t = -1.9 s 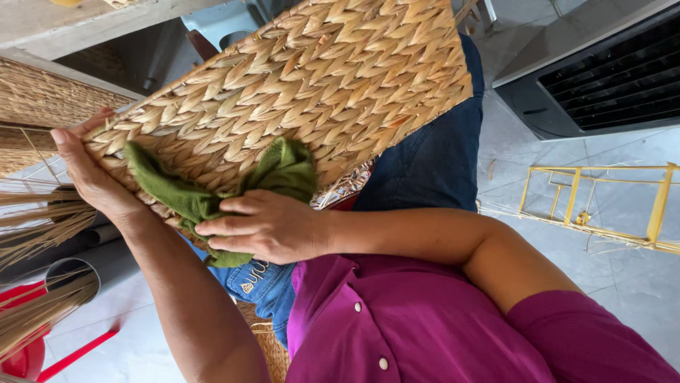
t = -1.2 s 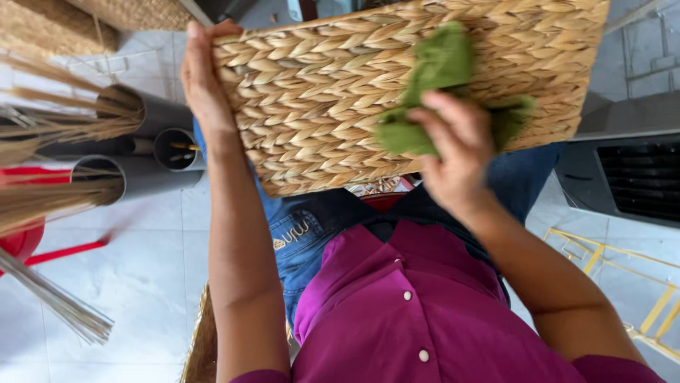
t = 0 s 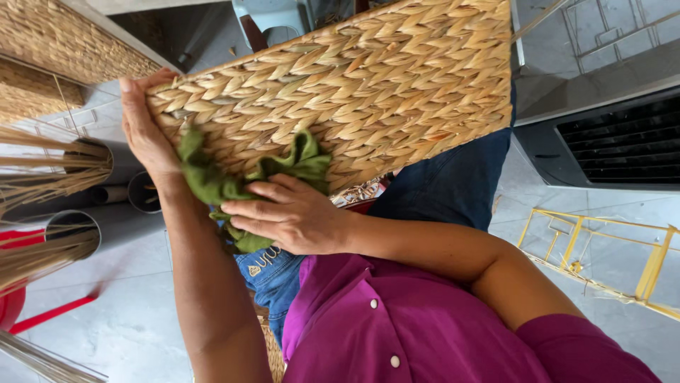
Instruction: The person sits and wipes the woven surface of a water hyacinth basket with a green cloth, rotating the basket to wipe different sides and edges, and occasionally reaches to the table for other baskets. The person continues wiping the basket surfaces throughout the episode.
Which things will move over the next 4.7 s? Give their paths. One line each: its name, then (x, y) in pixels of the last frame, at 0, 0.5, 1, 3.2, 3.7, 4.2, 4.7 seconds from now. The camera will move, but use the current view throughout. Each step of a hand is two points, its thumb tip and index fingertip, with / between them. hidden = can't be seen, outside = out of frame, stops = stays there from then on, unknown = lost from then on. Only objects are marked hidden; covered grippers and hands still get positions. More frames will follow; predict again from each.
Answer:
woven water hyacinth basket: (340, 106) (307, 125) (312, 120) (334, 105) (319, 106) (325, 105) (326, 103)
green cloth: (250, 183) (480, 93) (258, 181) (367, 107) (350, 88) (333, 88) (333, 88)
metal scissors: hidden hidden hidden (533, 66) (533, 127) (512, 145) (507, 149)
left hand: (117, 86)/(169, 81) (105, 96)/(150, 84) (84, 99)/(133, 86) (209, 103)/(202, 86) (427, 119)/(437, 102) (429, 118)/(460, 104) (442, 111)/(448, 104)
right hand: (272, 224)/(239, 212) (483, 117)/(479, 95) (267, 231)/(244, 219) (540, 81)/(547, 58) (520, 168)/(538, 122) (516, 178)/(526, 136) (514, 182)/(520, 140)

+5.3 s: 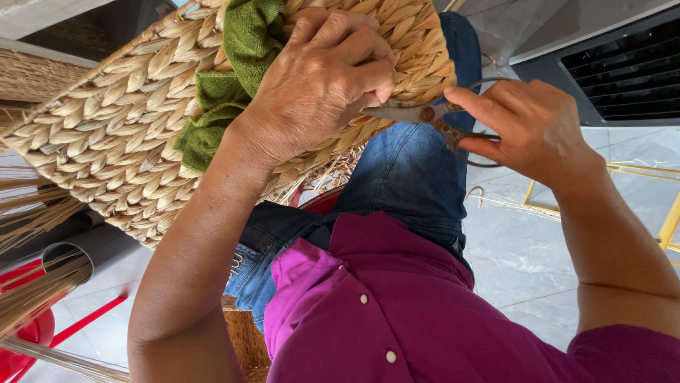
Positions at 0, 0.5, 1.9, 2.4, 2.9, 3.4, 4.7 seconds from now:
woven water hyacinth basket: (234, 106) (229, 108) (250, 88) (256, 86) (253, 89) (241, 94) (237, 100)
green cloth: (234, 85) (234, 85) (183, 161) (190, 168) (190, 168) (193, 164) (197, 162)
metal scissors: (430, 115) (451, 109) hidden hidden hidden outside outside
left hand: (370, 94)/(362, 98) (370, 86)/(367, 82) (226, 186)/(208, 173) (227, 196)/(212, 183) (228, 195)/(213, 182) (230, 193)/(215, 178) (235, 191)/(218, 176)
right hand: (460, 150)/(451, 94) (469, 132)/(469, 91) unknown

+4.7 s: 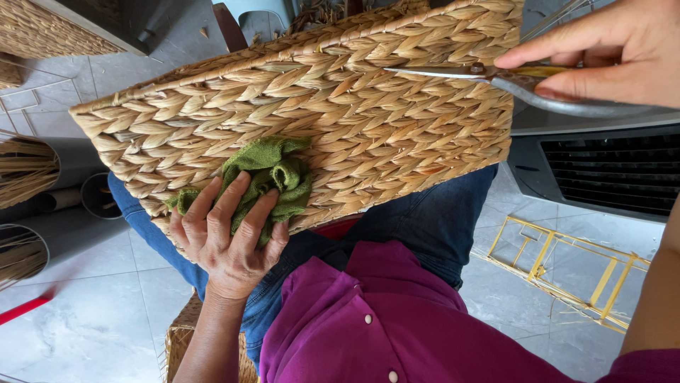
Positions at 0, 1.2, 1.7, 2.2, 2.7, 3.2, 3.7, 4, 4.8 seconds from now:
woven water hyacinth basket: (313, 128) (336, 127) (345, 99) (327, 104) (321, 105) (318, 100) (308, 115) (304, 117) (343, 137)
green cloth: (260, 179) (261, 175) (452, 121) (208, 173) (460, 59) (170, 137) (464, 134) (319, 181) (527, 176)
left hand: (285, 213)/(272, 195) (283, 201)/(269, 182) (446, 176)/(458, 153) (255, 187)/(239, 174) (464, 103)/(482, 66) (191, 144)/(175, 134) (481, 185)/(500, 168) (326, 238)/(342, 220) (475, 125)/(475, 82)
right hand: (547, 85)/(508, 61) outside (471, 41)/(460, 40) (478, 47)/(466, 41) (478, 50)/(466, 39) (479, 57)/(466, 41) (481, 71)/(468, 51) (471, 71)/(469, 50) (570, 183)/(552, 143)

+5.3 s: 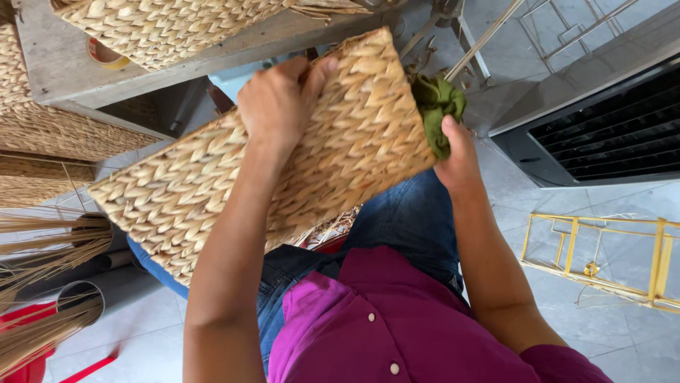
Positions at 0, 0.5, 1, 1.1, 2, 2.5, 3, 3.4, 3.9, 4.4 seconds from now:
woven water hyacinth basket: (276, 160) (328, 152) (327, 153) (330, 155) (319, 164) (324, 150) (329, 163) (314, 149) (318, 166) (339, 140)
green cloth: (436, 110) (428, 208) (303, 243) (302, 232) (374, 192) (309, 218) (450, 105) (309, 271) (459, 120) (483, 103)
left hand: (332, 62)/(301, 83) (166, 154)/(178, 155) (150, 170)/(177, 185) (152, 166)/(173, 193) (146, 148)/(169, 183) (147, 158)/(172, 190) (152, 161)/(186, 183) (110, 153)/(158, 177) (173, 164)/(158, 153) (204, 164)/(231, 161)
right hand: (432, 128)/(430, 113) (419, 252)/(427, 184) (295, 307)/(258, 278) (293, 281)/(266, 256) (352, 230)/(360, 199) (290, 278)/(270, 265) (432, 114)/(443, 92) (306, 327)/(295, 324) (446, 139)/(462, 117) (477, 110)/(491, 82)

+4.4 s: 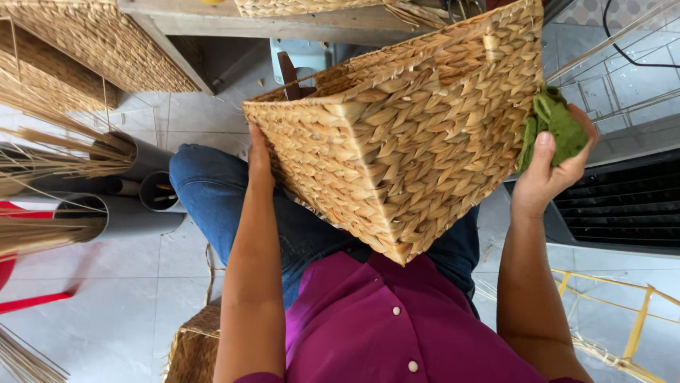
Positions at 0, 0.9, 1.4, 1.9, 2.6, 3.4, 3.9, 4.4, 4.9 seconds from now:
woven water hyacinth basket: (398, 133) (372, 123) (371, 106) (377, 100) (363, 107) (352, 104) (351, 111) (356, 105) (363, 102)
green cloth: (552, 130) (503, 172) (565, 147) (263, 98) (378, 86) (458, 114) (365, 161) (411, 127) (418, 59)
left hand: (252, 121)/(272, 129) (184, 78)/(205, 73) (208, 61)/(223, 53) (220, 53)/(234, 41) (228, 39)/(242, 31) (232, 43)/(236, 27) (227, 43)/(232, 32) stops
right hand: (546, 134)/(564, 114) (513, 143)/(512, 133) (622, 132)/(610, 116) (252, 149)/(222, 115) (330, 115)/(337, 96) (421, 135)/(428, 115) (362, 195)/(340, 183) (374, 148)/(384, 123) (406, 80)/(412, 67)

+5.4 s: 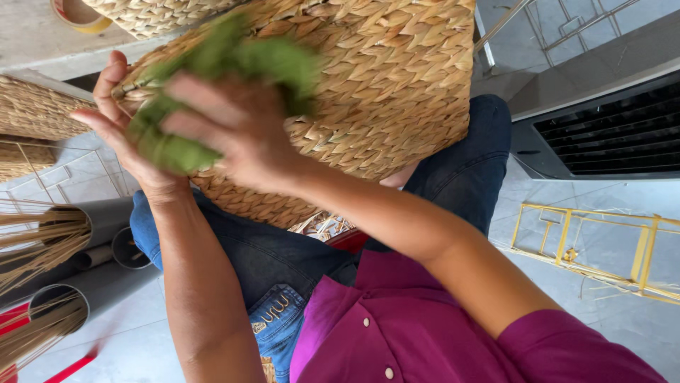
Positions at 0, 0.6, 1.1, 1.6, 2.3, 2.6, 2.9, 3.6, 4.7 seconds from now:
woven water hyacinth basket: (308, 112) (299, 109) (311, 88) (315, 76) (321, 83) (318, 79) (315, 90) (313, 94) (325, 96)
green cloth: (218, 96) (472, 17) (243, 150) (261, 143) stops
metal scissors: hidden hidden hidden hidden hidden (504, 14) (451, 51) (423, 49) hidden
left hand: (69, 124)/(113, 71) (74, 122)/(120, 78) (82, 117)/(104, 71) (213, 127)/(163, 94) (193, 128)/(157, 105) (200, 92)/(186, 80) (347, 42)/(366, 18) (361, 25)/(360, 22) (351, 233)/(355, 223)
right hand: (213, 142)/(188, 123) (464, 20)/outside (238, 192)/(210, 163) outside outside (488, 42)/outside (463, 86)/(468, 42) (442, 84)/(435, 38) outside

